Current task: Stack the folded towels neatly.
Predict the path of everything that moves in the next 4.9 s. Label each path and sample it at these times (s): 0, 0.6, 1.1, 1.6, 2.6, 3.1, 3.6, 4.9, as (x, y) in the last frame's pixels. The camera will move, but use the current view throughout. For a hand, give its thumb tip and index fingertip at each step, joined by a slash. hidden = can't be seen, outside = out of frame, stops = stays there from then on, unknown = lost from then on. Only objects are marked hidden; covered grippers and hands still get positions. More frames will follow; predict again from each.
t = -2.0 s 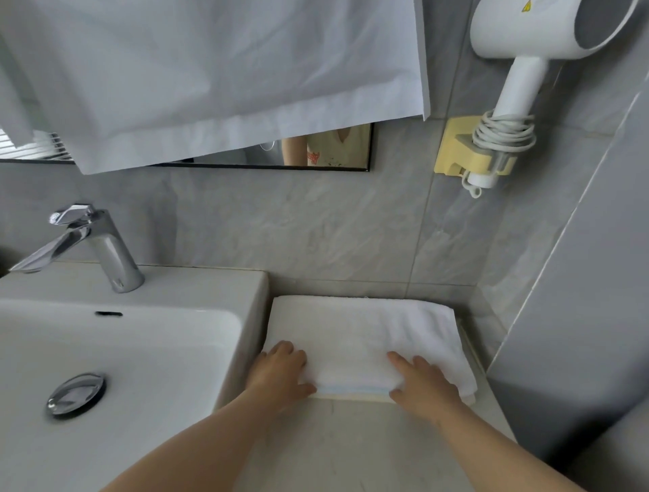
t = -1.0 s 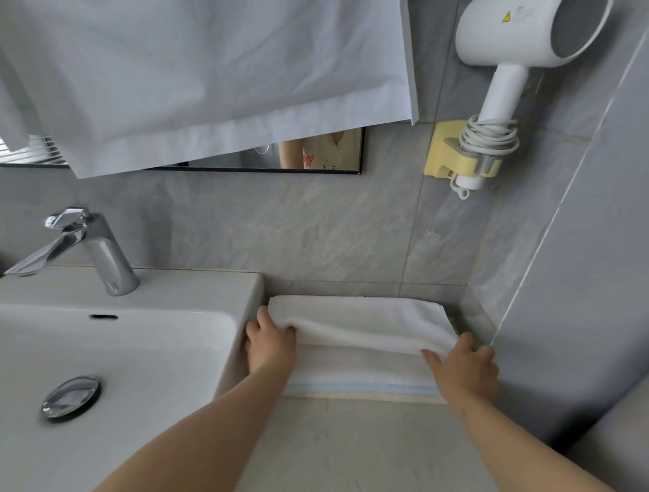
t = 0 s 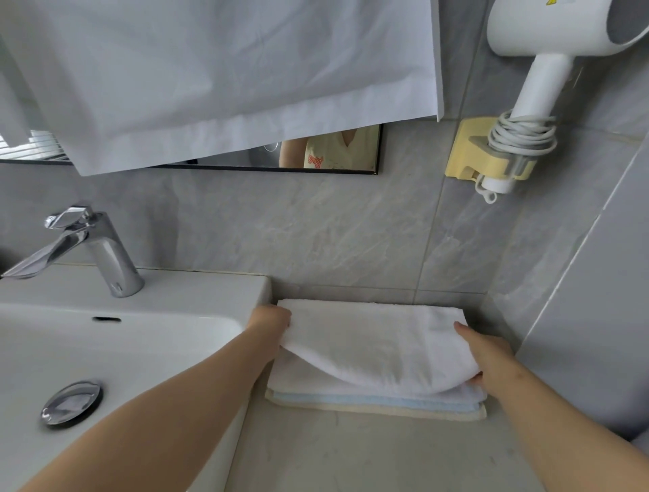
large folded white towel: (375, 345) (388, 353) (378, 357) (370, 346) outside outside outside outside
left hand: (283, 319)/(285, 317) (309, 319)/(309, 323) (313, 315)/(302, 319) (273, 285)/(265, 298) outside unknown
right hand: (450, 323)/(456, 337) (444, 360)/(443, 358) (440, 335)/(445, 338) (446, 299)/(456, 304) (118, 273)/(149, 284) outside outside outside

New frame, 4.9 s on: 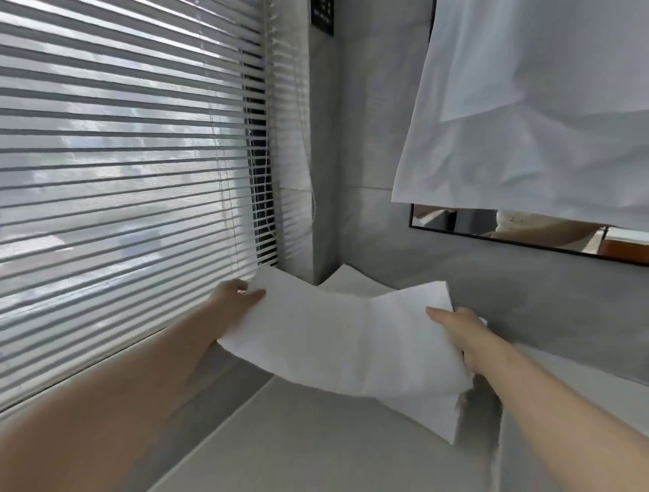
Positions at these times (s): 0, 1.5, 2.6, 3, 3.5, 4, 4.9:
large folded white towel: (348, 340) (401, 332) (381, 299) (381, 299) (381, 299) (381, 299) hidden
left hand: (263, 287)/(256, 292) (321, 275)/(334, 275) (392, 304)/(401, 298) (468, 357)/(483, 346) outside unknown
right hand: (424, 308)/(427, 316) (468, 321)/(468, 326) (455, 338)/(466, 319) (535, 401)/(548, 382) outside unknown

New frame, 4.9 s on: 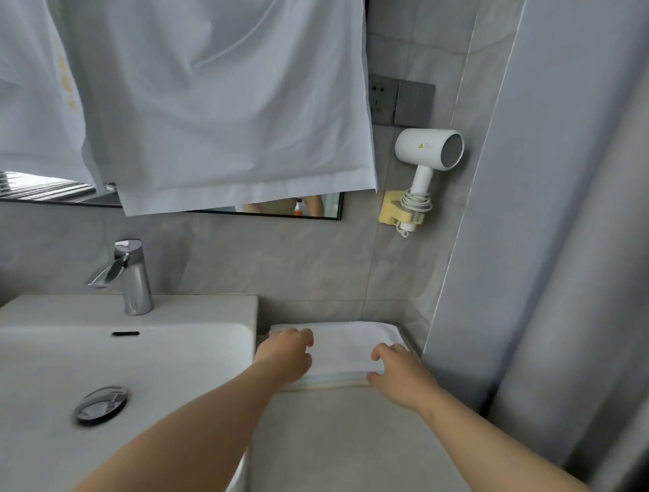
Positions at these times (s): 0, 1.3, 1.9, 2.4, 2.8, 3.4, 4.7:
small folded white towel: (340, 348) (340, 348) (340, 348) (350, 371) (351, 370) (354, 368) outside
left hand: (306, 346)/(311, 335) (304, 360)/(301, 353) (303, 374)/(301, 374) (293, 392)/(277, 365) (291, 373)/(267, 359) (309, 351)/(289, 351) outside
right hand: (367, 368)/(370, 353) (376, 359)/(373, 349) (381, 372)/(375, 376) (389, 389)/(408, 356) (388, 384)/(407, 342) (392, 347)/(395, 344) outside

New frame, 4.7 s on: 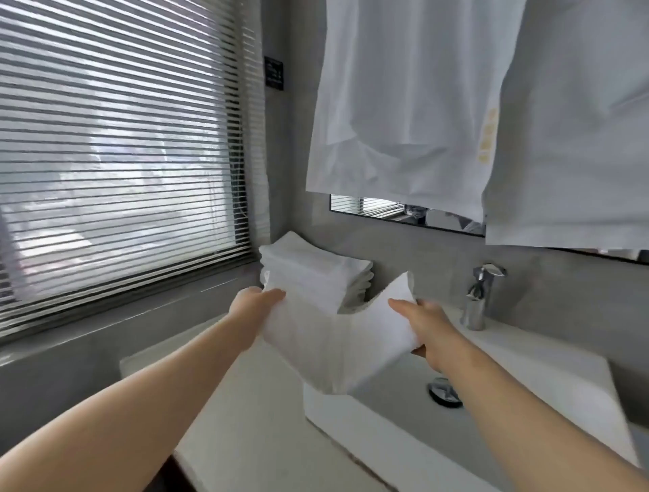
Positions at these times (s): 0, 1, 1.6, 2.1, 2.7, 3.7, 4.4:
small folded white towel: (340, 345) (253, 257) (281, 228) (304, 239) (310, 252) (296, 247) (296, 247)
left hand: (285, 293)/(280, 299) (208, 235)/(206, 238) (240, 215)/(243, 213) (268, 224)/(273, 221) (271, 236)/(275, 234) (295, 235)/(300, 235) (394, 311)/(406, 302)
right hand: (389, 300)/(389, 302) (304, 233)/(309, 237) (332, 232)/(329, 234) (348, 249)/(349, 246) (354, 267)/(355, 266) (334, 253)/(340, 246) (434, 345)/(449, 335)

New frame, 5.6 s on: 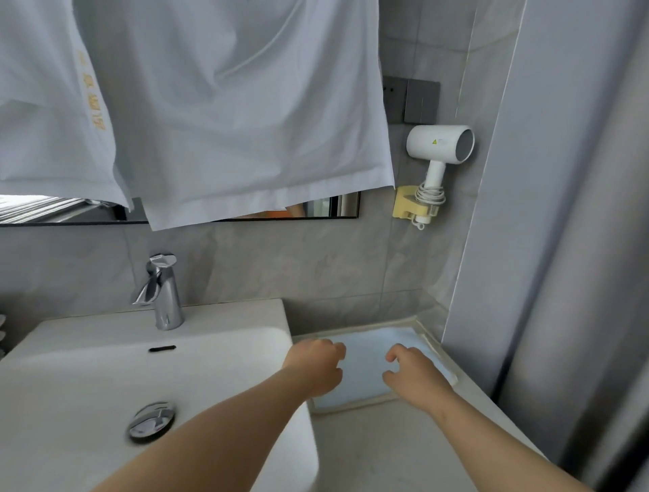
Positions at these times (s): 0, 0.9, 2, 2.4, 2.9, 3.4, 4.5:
folded light blue towel: (367, 365) (367, 365) (373, 363) (375, 366) (375, 366) (368, 344) outside
left hand: (338, 359)/(341, 344) (346, 385)/(342, 377) (317, 388)/(301, 372) (324, 396)/(314, 390) (326, 372)/(311, 378) (311, 326)/(303, 324) outside
right hand: (383, 367)/(384, 353) (412, 375)/(408, 368) (421, 374)/(431, 357) (427, 378)/(431, 373) (422, 365)/(421, 357) (403, 310)/(397, 303) outside

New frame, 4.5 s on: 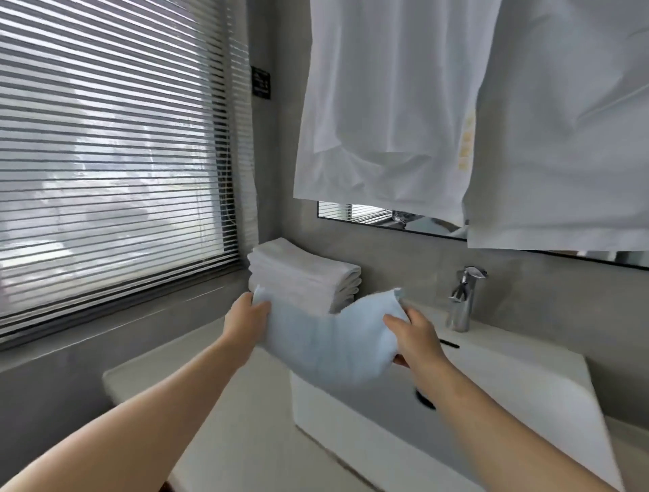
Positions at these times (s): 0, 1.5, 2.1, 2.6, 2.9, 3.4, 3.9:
folded light blue towel: (330, 345) (284, 245) (307, 256) (305, 258) (296, 252) (287, 251) (287, 251)
left hand: (262, 304)/(265, 306) (244, 219)/(246, 221) (272, 236)/(273, 236) (265, 246)/(266, 242) (257, 240)/(260, 235) (289, 258)/(297, 256) (366, 301)/(378, 296)
right hand: (385, 317)/(379, 310) (318, 237)/(321, 239) (335, 256)/(337, 255) (331, 266)/(336, 264) (326, 262)/(328, 259) (321, 280)/(335, 276) (402, 335)/(425, 326)

